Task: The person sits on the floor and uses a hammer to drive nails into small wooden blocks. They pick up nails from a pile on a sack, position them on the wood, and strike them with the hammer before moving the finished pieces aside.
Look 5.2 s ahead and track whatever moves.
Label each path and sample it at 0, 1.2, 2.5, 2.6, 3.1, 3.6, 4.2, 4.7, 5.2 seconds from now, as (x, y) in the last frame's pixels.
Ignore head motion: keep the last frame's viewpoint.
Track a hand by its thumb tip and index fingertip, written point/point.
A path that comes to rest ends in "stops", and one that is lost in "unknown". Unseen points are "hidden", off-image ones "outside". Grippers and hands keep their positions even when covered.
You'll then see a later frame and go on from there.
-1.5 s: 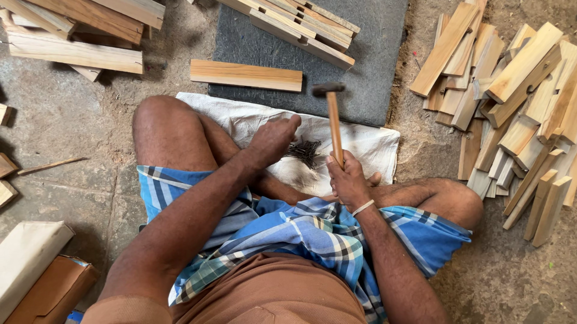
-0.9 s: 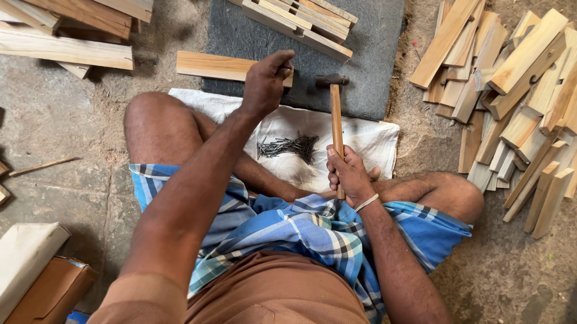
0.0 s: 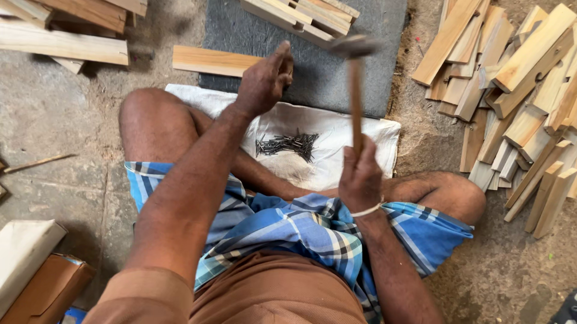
hammer with wooden handle: (355, 97) (327, 121) (336, 121) (337, 121) (339, 106) (348, 100) (348, 121) (354, 136) (347, 131)
pale wooden block: (294, 24) (294, 24) (294, 24) (294, 24) (294, 24) (294, 24) (294, 24) (294, 24) (290, 40)
left hand: (290, 79)/(284, 47) (273, 106)/(277, 96) (283, 83)/(288, 70) (283, 69)/(289, 53) (286, 66)/(290, 49) (281, 66)/(283, 41) (263, 88)/(274, 64) outside (289, 66)/(291, 29)
right hand: (348, 148)/(356, 139) (325, 153)/(326, 162) (328, 149)/(330, 160) (327, 149)/(330, 159) (334, 146)/(336, 150) (344, 148)/(350, 144) (346, 157)/(343, 157) (344, 161)/(344, 153) (335, 157)/(336, 148)

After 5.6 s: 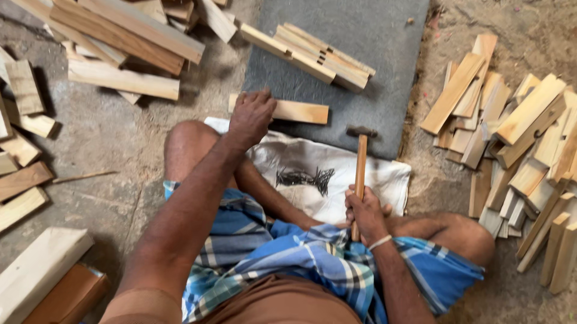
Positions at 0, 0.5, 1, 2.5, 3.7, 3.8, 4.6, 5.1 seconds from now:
hammer with wooden handle: (361, 173) (359, 168) (359, 169) (353, 165) (351, 165) (352, 165) (346, 148) (342, 140)
pale wooden block: (279, 109) (272, 114) (272, 114) (272, 114) (272, 114) (272, 114) (272, 114) (262, 106)
left hand: (274, 122)/(275, 103) (316, 183)/(328, 174) (291, 178)/(290, 175) (320, 188)/(325, 180) (296, 109)/(305, 103) (308, 110)/(313, 100) (311, 121)/(311, 99) (308, 131)/(307, 95)
right hand: (347, 192)/(348, 187) (346, 189)/(346, 185) (344, 189)/(346, 186) (346, 184)/(345, 191) (341, 185)/(339, 187) (343, 184)/(340, 187) (345, 179)/(353, 176) (348, 173)/(357, 171)

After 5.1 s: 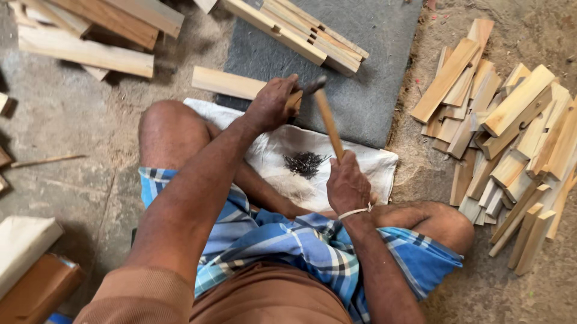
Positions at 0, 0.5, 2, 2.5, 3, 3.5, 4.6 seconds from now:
hammer with wooden handle: (330, 126) (354, 150) (338, 145) (339, 149) (340, 144) (330, 132) (365, 155)
pale wooden block: (245, 88) (252, 63) hidden hidden hidden hidden hidden
pale wooden block: hidden hidden (249, 90) (249, 90) (249, 90) (249, 90) outside
left hand: (295, 116)/(294, 78) (278, 53)/(272, 38) (300, 151)/(300, 142) (290, 107)/(297, 94) (301, 96)/(305, 85) (298, 94)/(302, 85) (211, 17)/outside
right hand: (335, 159)/(345, 157) (347, 172)/(345, 180) (331, 168)/(333, 176) (329, 170)/(331, 179) (333, 167)/(334, 175) (334, 165)/(345, 161) (354, 173)/(354, 179)

